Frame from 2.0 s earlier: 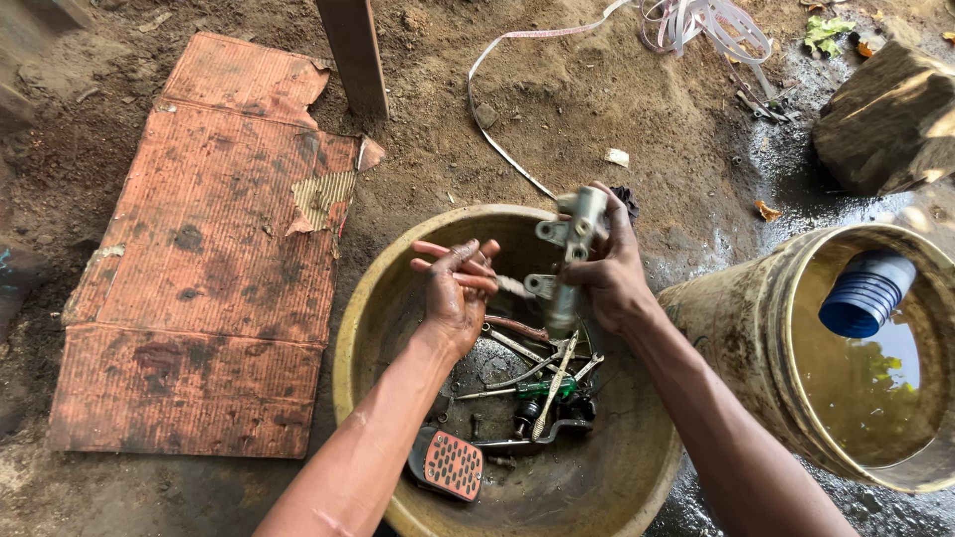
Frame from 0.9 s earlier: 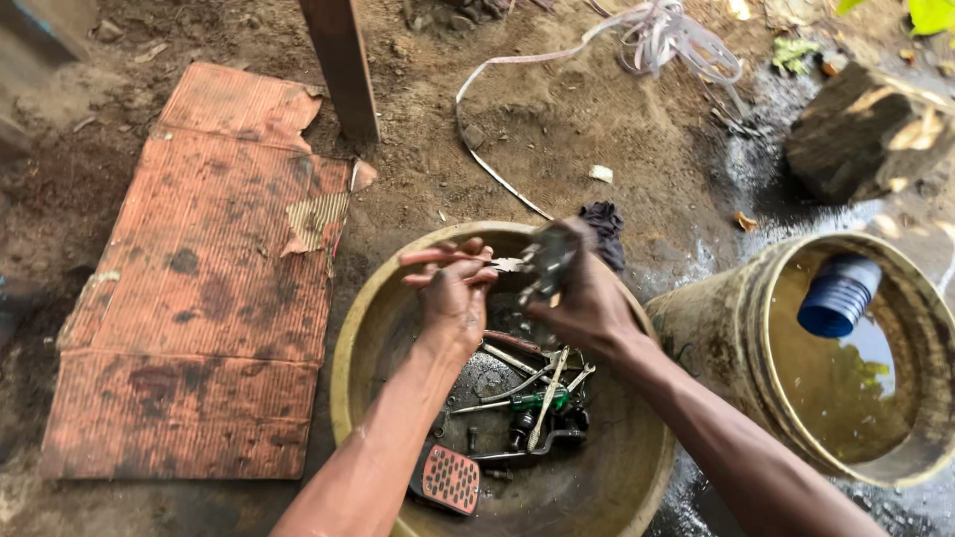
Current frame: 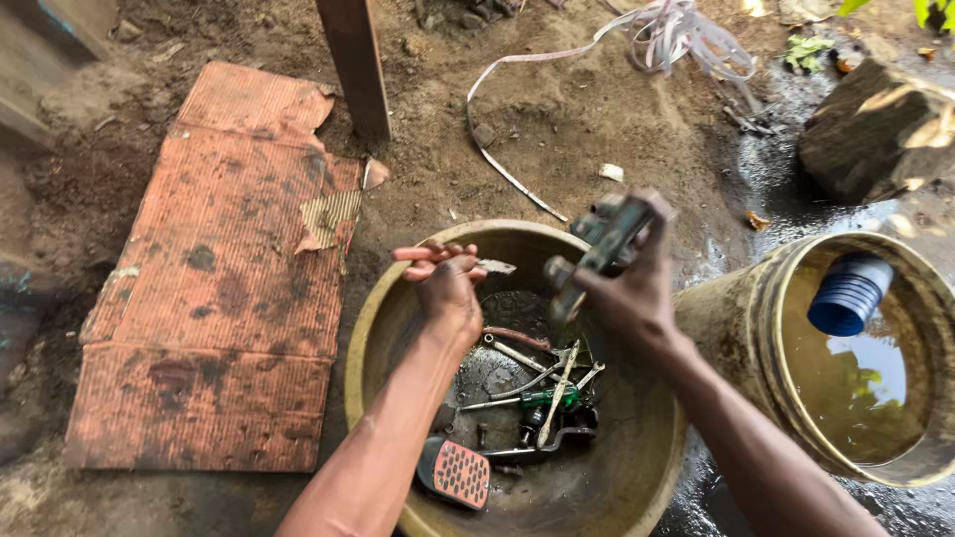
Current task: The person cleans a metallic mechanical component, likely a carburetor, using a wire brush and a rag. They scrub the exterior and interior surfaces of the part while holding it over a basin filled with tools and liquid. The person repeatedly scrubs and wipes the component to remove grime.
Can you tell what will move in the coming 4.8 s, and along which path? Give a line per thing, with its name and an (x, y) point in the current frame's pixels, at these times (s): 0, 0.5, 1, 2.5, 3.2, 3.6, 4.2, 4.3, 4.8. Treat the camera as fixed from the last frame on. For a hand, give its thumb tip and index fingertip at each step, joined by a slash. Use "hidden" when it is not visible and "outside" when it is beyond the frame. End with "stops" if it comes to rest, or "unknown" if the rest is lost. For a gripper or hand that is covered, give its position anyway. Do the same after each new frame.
metal master cylinder body: (604, 255) (634, 245) (654, 226) (570, 281) (659, 241) (623, 256) (610, 265) (619, 252) (596, 258)
red-handled pliers: (452, 263) (467, 258) (468, 264) (483, 264) (456, 268) (448, 266) (456, 262) (456, 265) (464, 249)
left hand: (475, 255)/(449, 247) (486, 249)/(465, 241) (484, 258)/(471, 249) (484, 256)/(474, 259) (473, 254)/(461, 255) (472, 253)/(451, 251) (472, 249)/(448, 252) (463, 243)/(444, 248) (476, 243)/(461, 240)
right hand: (573, 265)/(626, 207) (606, 250)/(678, 189) (631, 236)/(712, 179) (558, 296)/(610, 229) (660, 246)/(714, 213) (641, 238)/(624, 236) (612, 256)/(625, 235) (621, 251)/(659, 210) (587, 267)/(635, 212)

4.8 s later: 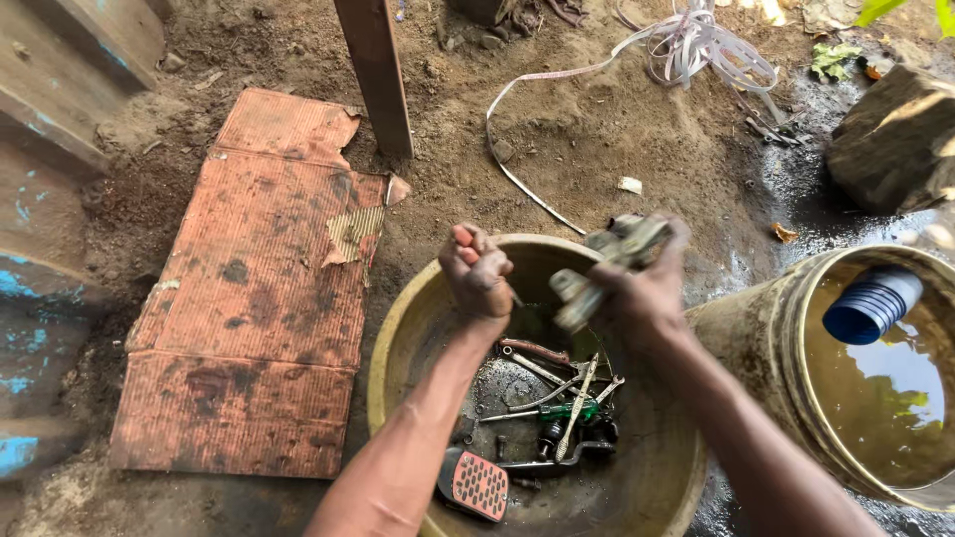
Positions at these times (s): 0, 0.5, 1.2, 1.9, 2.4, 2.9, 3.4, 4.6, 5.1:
metal master cylinder body: (612, 270) (673, 251) (605, 284) (675, 252) (700, 234) (636, 292) (640, 275) (737, 224) (724, 222)
red-handled pliers: (480, 261) (476, 276) (500, 266) (469, 279) (464, 283) (475, 264) (474, 272) (481, 277) (488, 287)
left hand: (493, 255)/(478, 252) (487, 262)/(472, 264) (504, 260)/(486, 257) (479, 270)/(462, 267) (482, 278)/(463, 275) (485, 257)/(469, 254) (495, 272)/(472, 274) (467, 244)/(456, 241) (472, 249)/(461, 248)
right hand: (603, 279)/(651, 225) (653, 250)/(724, 198) (618, 267)/(671, 238) (656, 245)/(700, 217) (674, 238)/(750, 201) (629, 293)/(676, 241) (654, 259)/(637, 253) (700, 233)/(752, 216) (689, 230)/(769, 188)

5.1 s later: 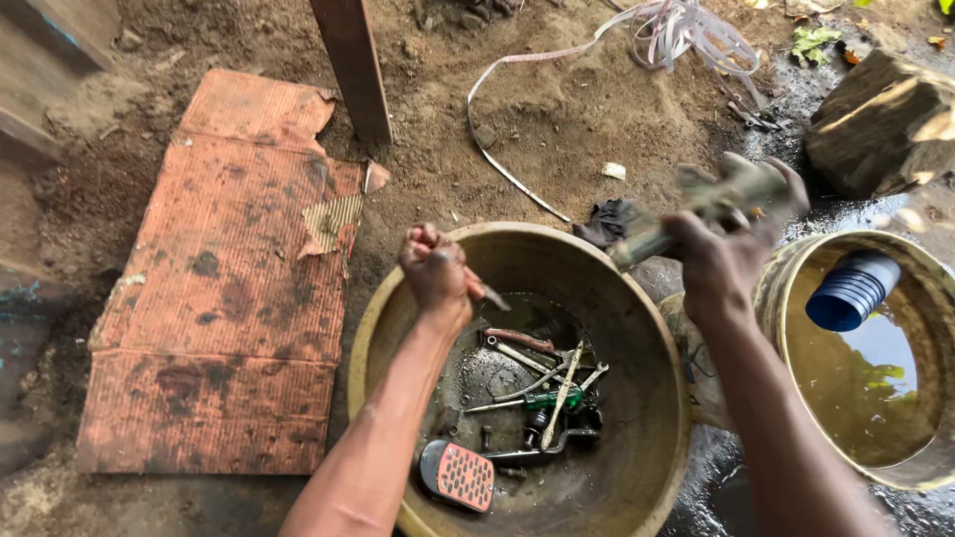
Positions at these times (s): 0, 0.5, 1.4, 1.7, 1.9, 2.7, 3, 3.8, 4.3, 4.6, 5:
metal master cylinder body: (701, 210) (698, 211) (659, 243) (571, 305) (629, 268) (544, 303) (662, 219) (606, 270) (593, 284) (591, 297) (592, 285)
red-handled pliers: (466, 279) (451, 267) (459, 284) (508, 275) (483, 258) (480, 283) (461, 273) (482, 325) (493, 350) (500, 351) (502, 325)
left hand: (448, 240)/(437, 239) (436, 235)/(419, 235) (451, 257)/(432, 250) (497, 229)/(483, 234) (470, 228)/(452, 227) (475, 246)/(470, 245) (450, 245)/(435, 235) (477, 298)/(456, 291) (455, 362)/(462, 325) (502, 359)/(493, 331) (509, 337)/(480, 309)
right hand: (667, 220)/(746, 176) (664, 211)/(732, 169) (642, 252)/(701, 218) (564, 301)/(601, 241) (618, 270)/(673, 211) (549, 299)/(598, 232) (639, 228)/(707, 188) (625, 250)/(609, 250) (605, 272)/(598, 265) (586, 296)/(617, 264) (575, 299)/(616, 220)

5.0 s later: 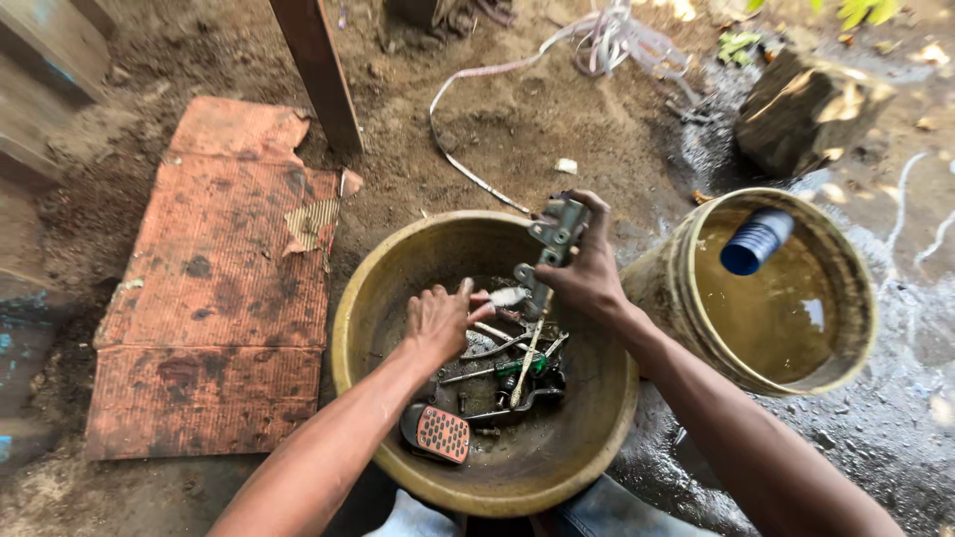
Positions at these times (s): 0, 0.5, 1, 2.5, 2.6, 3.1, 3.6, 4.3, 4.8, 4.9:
metal master cylinder body: (554, 254) (574, 240) (598, 231) (628, 211) (538, 285) (540, 306) (556, 284) (584, 263) (577, 237) (572, 236)
red-handled pliers: (480, 301) (485, 322) (466, 327) (469, 344) (470, 334) (482, 335) (472, 316) (452, 354) (460, 317) (460, 317)
left hand: (487, 311)/(460, 288) (489, 299)/(453, 286) (482, 304)/(450, 309) (477, 326)/(457, 329) (470, 326)/(460, 332) (483, 304)/(474, 314) (471, 323)/(464, 322) (469, 342)/(453, 335) (533, 293)/(528, 288) (529, 292)/(523, 290)
right hand: (540, 268)/(571, 195) (539, 254)/(588, 166) (568, 260)/(614, 177) (568, 256)/(632, 182) (529, 312)/(560, 235) (532, 339)/(522, 270) (543, 301)/(561, 245) (569, 268)/(611, 199) (562, 239)/(609, 190) (561, 239)/(606, 186)

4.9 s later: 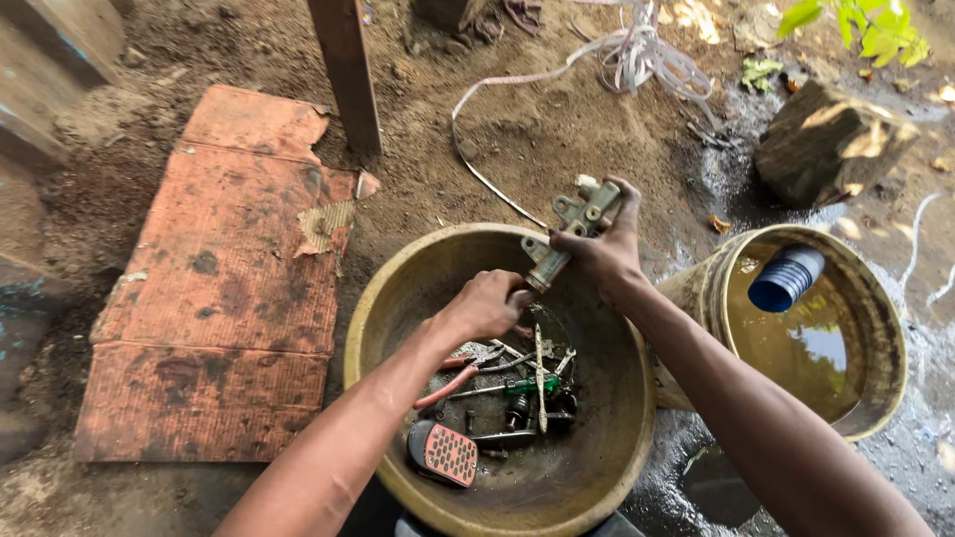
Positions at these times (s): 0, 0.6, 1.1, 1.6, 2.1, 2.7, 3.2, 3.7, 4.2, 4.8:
metal master cylinder body: (573, 236) (586, 226) (544, 306) (527, 320) (527, 320) (539, 332) (513, 302) (476, 291) (461, 306) (453, 311)
worn pale cleaning brush: (540, 377) (540, 377) (540, 377) (540, 377) (540, 377) (540, 377) (540, 377) (540, 377) (484, 227) (499, 247)
small dark piston with spring: hidden (484, 296) (476, 295) (467, 309) hidden hidden hidden hidden hidden hidden
left hand: (526, 298)/(520, 295) (488, 304)/(495, 281) (462, 251)/(496, 281) (487, 239)/(490, 253) (472, 295)/(469, 300) (454, 362)/(454, 358) (486, 312)/(460, 297) (471, 283)/(480, 274) (461, 264)/(482, 281) (459, 271)/(476, 289)
right hand: (560, 240)/(610, 180) (576, 230)/(627, 192) (540, 312)/(524, 250) (537, 230)/(529, 201) (615, 233)/(610, 241) (510, 334)/(525, 305) (503, 308)/(499, 278) (524, 287)/(538, 279) (516, 273)/(524, 300) (502, 288)/(487, 281)

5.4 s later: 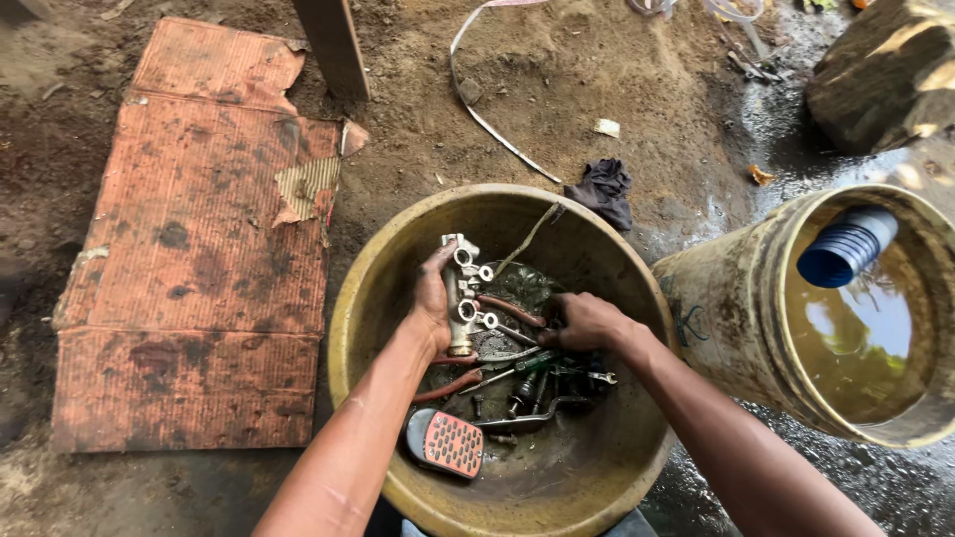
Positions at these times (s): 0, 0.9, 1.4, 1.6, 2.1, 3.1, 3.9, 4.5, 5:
metal master cylinder body: (460, 295) (459, 300) (471, 312) (471, 312) (476, 319) (470, 314) (471, 312) (466, 327) (466, 357)
green-handled screwdriver: (519, 367) (539, 335) (546, 262) (542, 260) (549, 269) (546, 261) (534, 266) (538, 266) hidden
left hand: (454, 241)/(474, 259) (458, 246)/(480, 270) (481, 258)/(495, 280) (488, 253)/(504, 284) (491, 249)/(506, 288) (467, 240)/(488, 273) (462, 243)/(483, 268) (486, 264)/(499, 291) (490, 288)/(488, 319)
right hand: (539, 337)/(553, 316) (575, 327)/(563, 328) (559, 271)/(551, 251) (567, 269)/(549, 249) (569, 271)/(554, 260) (562, 269)/(556, 256) (557, 270)/(546, 257) (570, 257)/(549, 248) (494, 291)/(491, 277)

